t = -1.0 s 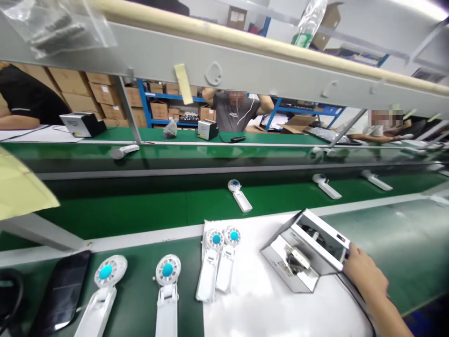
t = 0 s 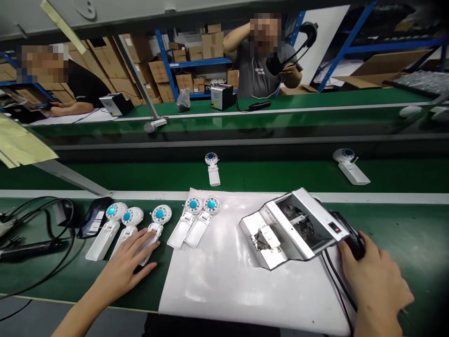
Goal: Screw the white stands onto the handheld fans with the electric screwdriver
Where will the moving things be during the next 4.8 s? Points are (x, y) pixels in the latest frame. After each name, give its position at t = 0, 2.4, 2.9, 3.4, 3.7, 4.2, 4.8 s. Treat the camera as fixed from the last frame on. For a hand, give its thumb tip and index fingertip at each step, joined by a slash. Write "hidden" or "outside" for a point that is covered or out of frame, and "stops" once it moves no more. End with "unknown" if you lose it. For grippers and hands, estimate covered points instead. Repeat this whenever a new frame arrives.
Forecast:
black electric screwdriver: (351, 242) (359, 237) (326, 240) (271, 244) (253, 223) (250, 215) (316, 251)
white handheld fan with blue hub: (203, 220) (197, 210) (217, 229) (219, 228) (218, 228) (219, 227) (175, 160)
white handheld fan with blue hub: (156, 229) (165, 218) stops
left hand: (150, 258)/(160, 243) (193, 248)/(199, 242) (220, 279)/(226, 278) (217, 280)/(223, 279) (219, 281)/(222, 279) (219, 280)/(222, 279) (197, 177)/(195, 179)
right hand: (345, 240)/(362, 234) (349, 237)/(368, 241) unknown

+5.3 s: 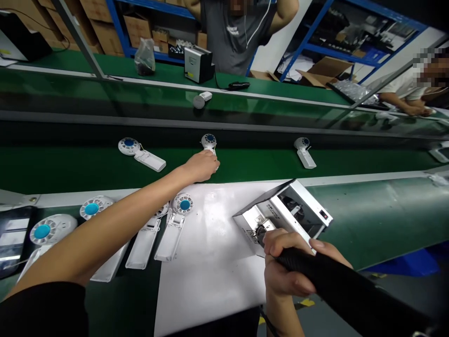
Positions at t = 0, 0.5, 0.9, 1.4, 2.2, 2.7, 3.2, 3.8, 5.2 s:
black electric screwdriver: (337, 286) (312, 269) (270, 235) (282, 244) (305, 263) (278, 239) (347, 294) (325, 276) (282, 257)
white handheld fan with blue hub: (175, 226) (175, 226) (175, 226) (175, 226) (175, 226) (175, 226) (175, 226) (174, 216) (218, 235)
white handheld fan with blue hub: (209, 148) (219, 233) (216, 231) (216, 229) (214, 230) (211, 231) (209, 188) (17, 164) (17, 164)
left hand: (216, 169)/(216, 169) (229, 283)/(228, 280) (228, 284)/(228, 281) (229, 286)/(229, 282) (228, 284)/(225, 284) (222, 285)/(223, 284) (214, 213)/(217, 214) (168, 257)/(169, 256) (226, 290)/(224, 281)
right hand: (312, 293)/(317, 244) outside/(304, 247) (257, 250)/(248, 218) unknown

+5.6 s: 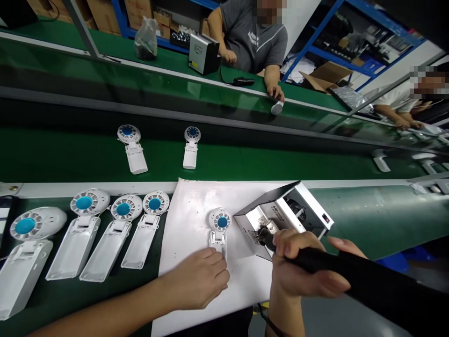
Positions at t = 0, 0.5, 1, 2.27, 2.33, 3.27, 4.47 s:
black electric screwdriver: (354, 279) (293, 241) (299, 267) (327, 302) (323, 297) (258, 232) (286, 236)
white handheld fan with blue hub: (219, 232) (218, 233) (219, 229) outside stops
white handheld fan with blue hub: (191, 147) (191, 147) (191, 147) (203, 210) (212, 226) (218, 231) (218, 234)
left hand: (227, 286)/(220, 284) (227, 286)/(221, 283) (220, 278)/(220, 269) (206, 251)/(210, 252) (217, 268)/(219, 267) (228, 283)/(226, 279) (231, 284)/(223, 278)
right hand: (352, 290)/(333, 244) (272, 244)/(264, 223) (274, 275)/(272, 234) outside/(336, 273) outside/(321, 264) (229, 235)/(232, 215) (268, 237)/(264, 221)

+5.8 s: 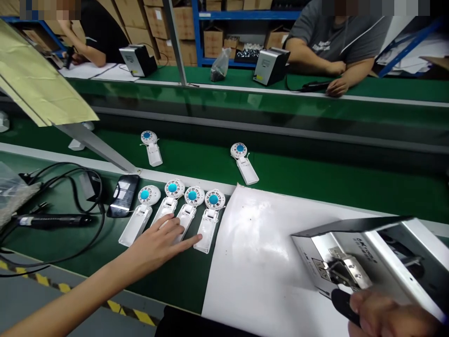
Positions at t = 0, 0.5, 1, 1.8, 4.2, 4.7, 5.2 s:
black electric screwdriver: hidden hidden outside outside (300, 245) outside (384, 291)
white handheld fan with blue hub: (187, 211) (197, 192) (206, 140) (256, 242) (252, 242) (255, 246) (257, 247)
white handheld fan with blue hub: (210, 219) (213, 196) (225, 142) (280, 260) stops
left hand: (174, 240)/(199, 235) (204, 219)/(207, 218) (223, 158)/(218, 154) (264, 290)/(264, 288) (263, 300)/(267, 300) (266, 301)/(261, 298) (268, 304)/(261, 299)

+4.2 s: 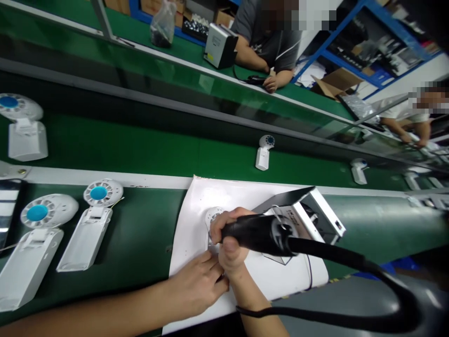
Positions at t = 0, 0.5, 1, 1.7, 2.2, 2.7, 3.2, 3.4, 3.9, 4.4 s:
black electric screwdriver: (258, 234) (395, 282) (324, 263) (380, 312) (402, 304) (366, 280) (315, 254) (315, 258) outside (384, 326)
white handheld fan with blue hub: (213, 232) (214, 236) (217, 235) (216, 237) (215, 236) (215, 235) (215, 237) (214, 234) (220, 149) (216, 148)
white handheld fan with blue hub: (238, 245) (238, 245) (238, 245) (238, 245) (238, 245) (238, 245) (238, 245) (238, 245) (236, 147) (228, 143)
white handheld fan with blue hub: (264, 152) (264, 152) (264, 152) (264, 152) (264, 152) (264, 152) (264, 152) (264, 152) (264, 152) (154, 135)
left hand: (224, 283)/(227, 282) (227, 283)/(222, 283) (229, 285)/(223, 283) (228, 285)/(223, 283) (227, 284)/(222, 283) (228, 285)/(224, 282) (228, 287)/(224, 283) (226, 284)/(221, 279) (248, 175)/(242, 169) (151, 153)/(141, 154)
right hand: (226, 242)/(227, 215) (396, 289)/(368, 251) (295, 271)/(279, 229) (341, 304)/(326, 246) (408, 311)/(375, 260) (349, 287)/(325, 243) (287, 247)/(286, 233) (290, 256)/(289, 235) outside/(335, 304) outside/(421, 306)

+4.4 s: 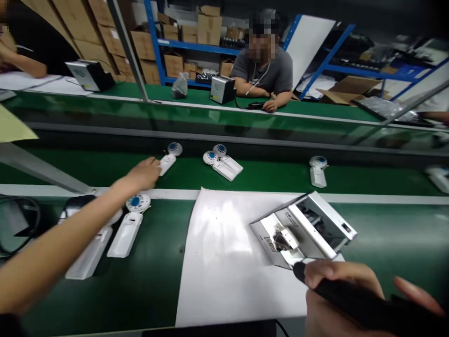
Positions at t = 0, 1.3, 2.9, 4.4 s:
black electric screwdriver: (358, 301) (285, 238) (409, 300) (265, 221)
white handheld fan with blue hub: (169, 158) (234, 232) stops
left hand: (170, 172)/(163, 174) (245, 285)/(241, 278) (243, 287)/(236, 284) (236, 287)/(239, 284)
right hand: outside/(394, 283) (268, 248)/(262, 218) outside/(404, 261) (246, 231)/(248, 207)

